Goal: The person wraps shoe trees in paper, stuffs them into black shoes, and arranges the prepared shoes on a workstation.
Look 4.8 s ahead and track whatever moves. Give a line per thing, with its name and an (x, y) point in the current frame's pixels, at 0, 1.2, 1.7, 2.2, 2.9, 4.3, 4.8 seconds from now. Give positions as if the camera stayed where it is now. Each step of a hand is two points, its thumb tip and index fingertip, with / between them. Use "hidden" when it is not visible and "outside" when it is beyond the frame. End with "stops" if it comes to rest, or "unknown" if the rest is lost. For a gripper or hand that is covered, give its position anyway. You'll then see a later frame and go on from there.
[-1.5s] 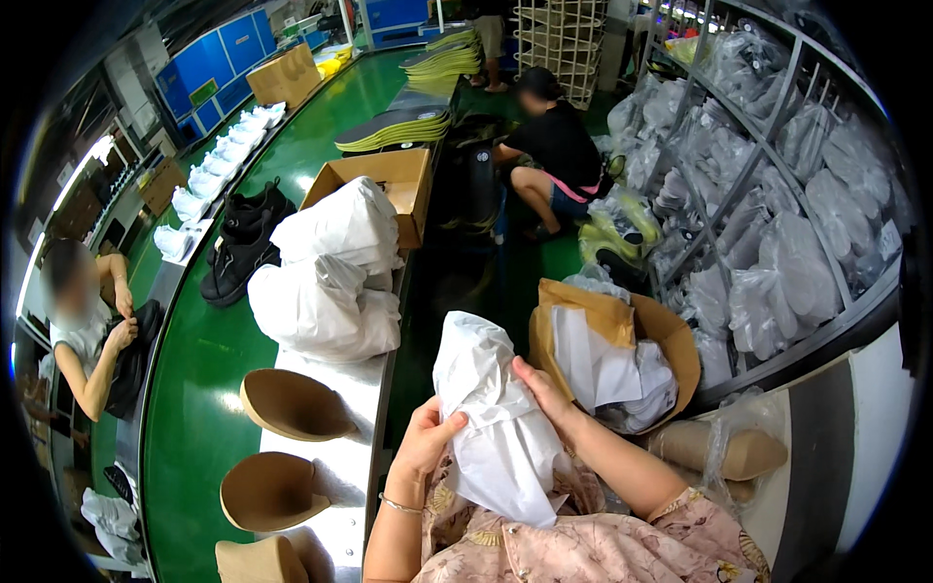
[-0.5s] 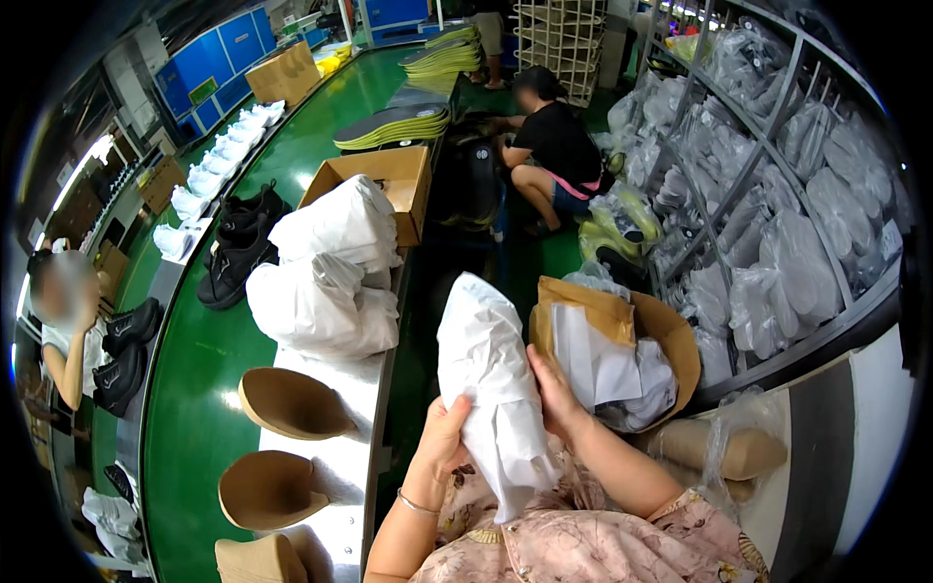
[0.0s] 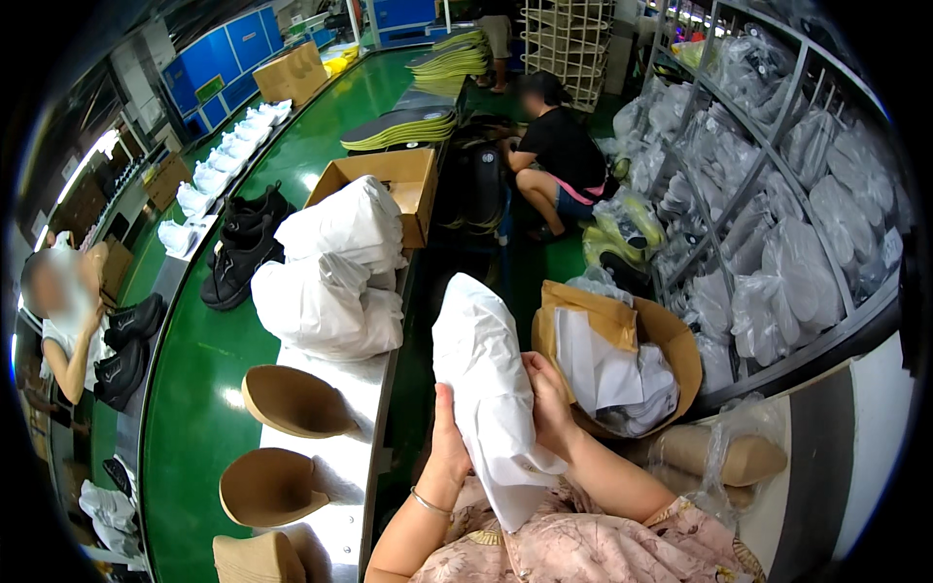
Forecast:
paper-wrapped shoe tree: (488, 391) (483, 344) (472, 346) (454, 337) (474, 344) (456, 327) (307, 244)
left hand: (437, 383)/(484, 368) (442, 346)/(478, 321) (431, 354)/(492, 324) (422, 355)/(462, 324) (433, 353)/(493, 325) (369, 380)/(316, 353) (214, 204)/(240, 204)
right hand: (525, 359)/(506, 357) (545, 400)/(556, 400) (532, 388)/(526, 387) (524, 383)/(529, 378) (534, 393)/(516, 352) (510, 390)/(570, 336) (324, 273)/(352, 178)

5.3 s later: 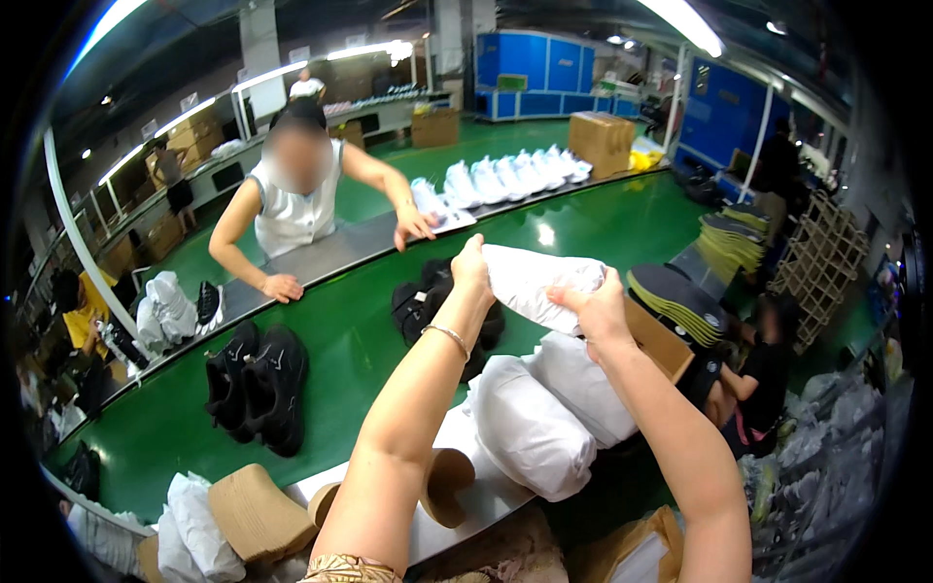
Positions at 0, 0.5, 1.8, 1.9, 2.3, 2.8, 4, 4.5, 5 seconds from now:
paper-wrapped shoe tree: (542, 286) (481, 268) (432, 344) (430, 346) (424, 358) hidden (404, 340) stops
paper-wrapped shoe tree: (583, 382) (583, 382) (583, 382) (583, 382) (583, 382) (583, 382) (593, 395) (605, 340) (500, 314)
black shoe: (413, 313) (413, 313) (399, 292) (399, 290) (399, 299) (404, 321) (395, 350) stops
left hand: (480, 234)/(497, 239) (414, 239)/(430, 249) (425, 327)/(423, 325) (423, 325)/(422, 323) (420, 333)/(418, 331) (413, 338)/(412, 334) (552, 362)/(539, 363) (558, 287)/(546, 295) (464, 266)/(488, 274)
right hand: (551, 292)/(578, 267) (490, 251)/(509, 236) (438, 364)/(447, 333) (432, 367)/(444, 339) (426, 372)/(436, 341) (419, 369)/(423, 359) (611, 443)/(642, 399) (625, 398)/(664, 356) (521, 359)/(549, 328)

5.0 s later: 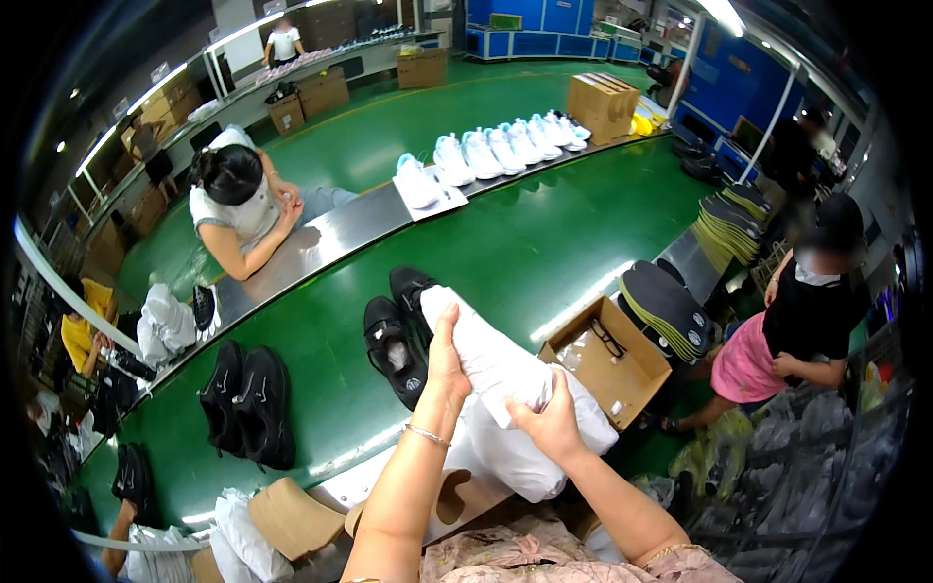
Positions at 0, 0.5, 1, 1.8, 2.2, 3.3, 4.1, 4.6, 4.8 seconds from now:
paper-wrapped shoe tree: (488, 357) (441, 368) (462, 332) (423, 315) (423, 316) (419, 316) (419, 316) hidden hidden
brown cardboard shoe tree: (455, 496) (455, 496) (455, 496) (455, 496) (455, 496) (455, 496) (455, 496) (476, 485) (519, 546)
black shoe: (413, 293) (413, 293) (417, 309) (411, 305) (411, 309) (416, 323) (436, 417) (436, 417) hidden
left hand: (454, 305)/(478, 304) (410, 342)/(425, 350) (430, 311)/(426, 304) (425, 299)/(418, 301) (426, 302)/(419, 304) (420, 324)/(405, 293) (470, 276)/(431, 229) (435, 540)/(413, 518) (478, 535)/(486, 510)
right hand: (506, 406)/(533, 369) (461, 384)/(483, 363) (491, 363)/(514, 339) (433, 342)/(443, 316) (429, 337)/(439, 319) (539, 345)/(539, 334) (536, 509)/(541, 506) (486, 505)/(493, 497) (569, 544)/(564, 532)

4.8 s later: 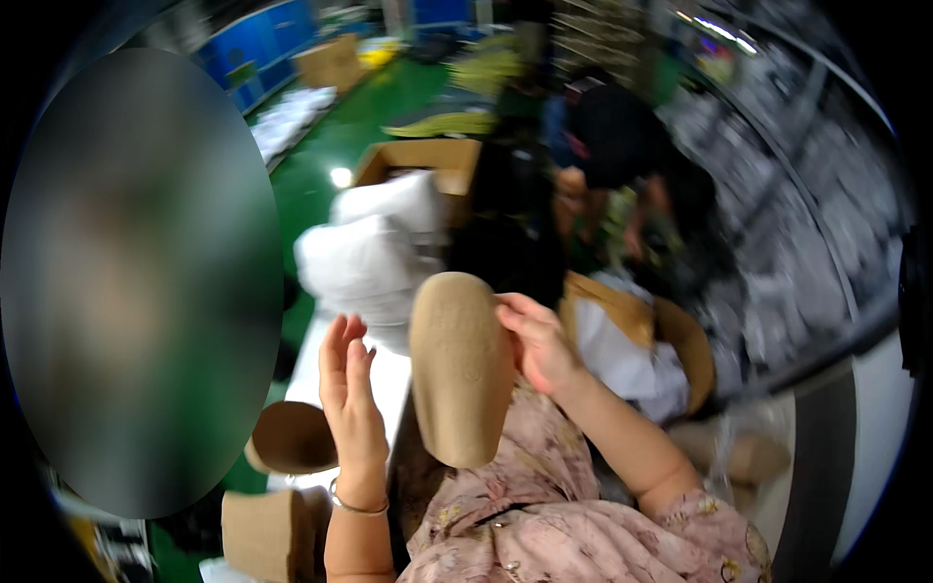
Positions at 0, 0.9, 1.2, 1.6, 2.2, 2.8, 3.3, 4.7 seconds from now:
brown cardboard shoe tree: (461, 367) (521, 396) (520, 389) (517, 391) (495, 408) (481, 386) (465, 378) (468, 389)
white wrapping paper sheet: hidden (610, 377) (607, 359) (583, 338) (525, 391) (500, 401) (487, 393) (496, 397)
left hand: (354, 350)/(348, 323) (498, 376)/(503, 382) (499, 369)/(502, 375) (502, 371)/(503, 376) (482, 380)/(485, 376) (471, 383)/(469, 374) (450, 382)/(458, 368) (447, 386)/(455, 369)
right hand: (499, 307)/(483, 304) (585, 341)/(593, 349) (579, 355)/(585, 353) (555, 384)/(559, 374) (500, 482)/(497, 473) (482, 393)/(490, 341) (477, 413)/(479, 328) (485, 334)/(493, 325)

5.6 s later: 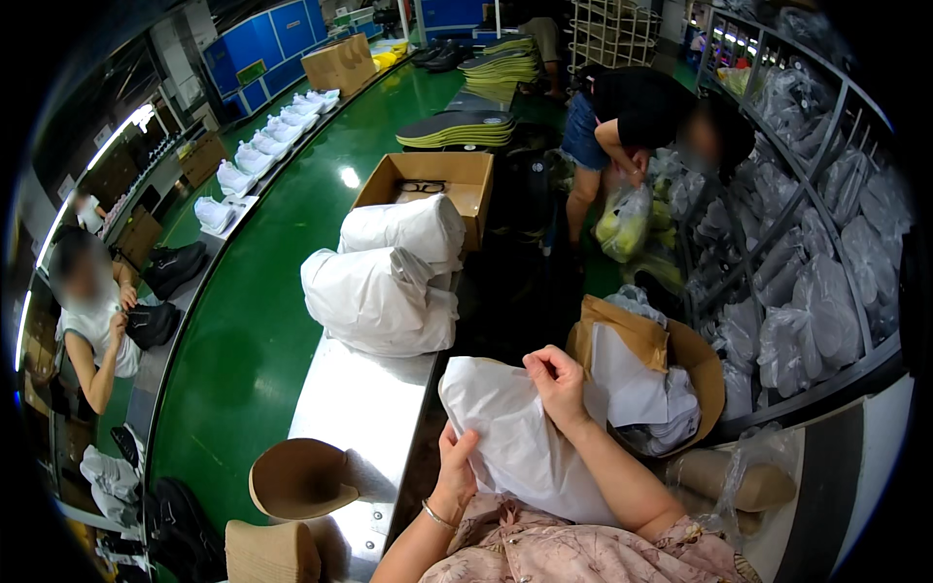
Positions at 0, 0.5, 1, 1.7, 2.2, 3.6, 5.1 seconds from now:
brown cardboard shoe tree: (493, 423) (501, 419) (489, 421) (498, 405) (514, 384) (496, 386) (397, 405)
white wrapping paper sheet: (518, 434) (520, 436) (518, 432) (510, 423) (520, 395) (496, 391) (397, 405)
left hand: (475, 432)/(480, 408) (474, 429)/(493, 413) (444, 415)/(481, 407) (476, 415)/(488, 398) (487, 407)/(488, 407) (458, 409)/(508, 389) (407, 469)/(432, 388)
right hand: (526, 359)/(529, 365) (537, 342)/(538, 348) (550, 358)/(554, 347) (514, 446)/(533, 363) (522, 422)/(550, 341) (547, 370)/(522, 374) (490, 466)/(492, 389)

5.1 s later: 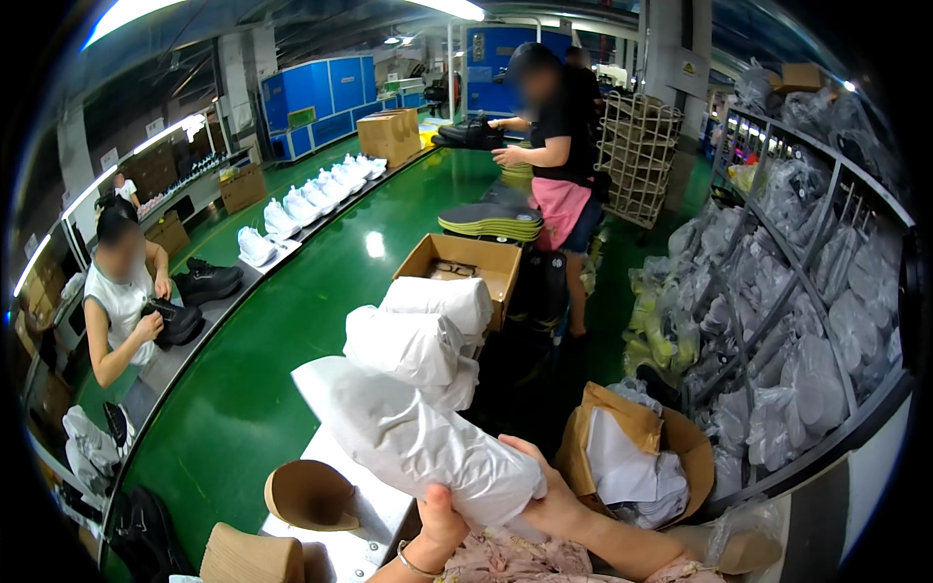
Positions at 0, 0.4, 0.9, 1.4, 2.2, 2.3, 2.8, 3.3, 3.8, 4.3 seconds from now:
brown cardboard shoe tree: (423, 442) (399, 440) (406, 441) (404, 437) (431, 439) (435, 440) (424, 440) (394, 442) (481, 429) (514, 459)
white wrapping paper sheet: (423, 442) (399, 440) (406, 441) (404, 437) (431, 439) (435, 440) (424, 440) (394, 442) (481, 429) (514, 459)
left hand: (429, 489)/(453, 434) (375, 470)/(426, 413) (368, 460)/(435, 417) (368, 453)/(428, 407) (395, 457)/(458, 412) (402, 462)/(465, 413) (413, 481)/(468, 410) (420, 491)/(428, 417) (466, 475)/(439, 418) (442, 423)/(443, 406)
right hand: (494, 505)/(504, 441) (479, 507)/(501, 448) (484, 479)/(501, 451) (478, 483)/(479, 463) (508, 470)/(474, 438) (509, 470)/(477, 434) (516, 483)/(475, 452) (509, 491)/(521, 419) (517, 496)/(567, 430) (575, 488)/(588, 466)

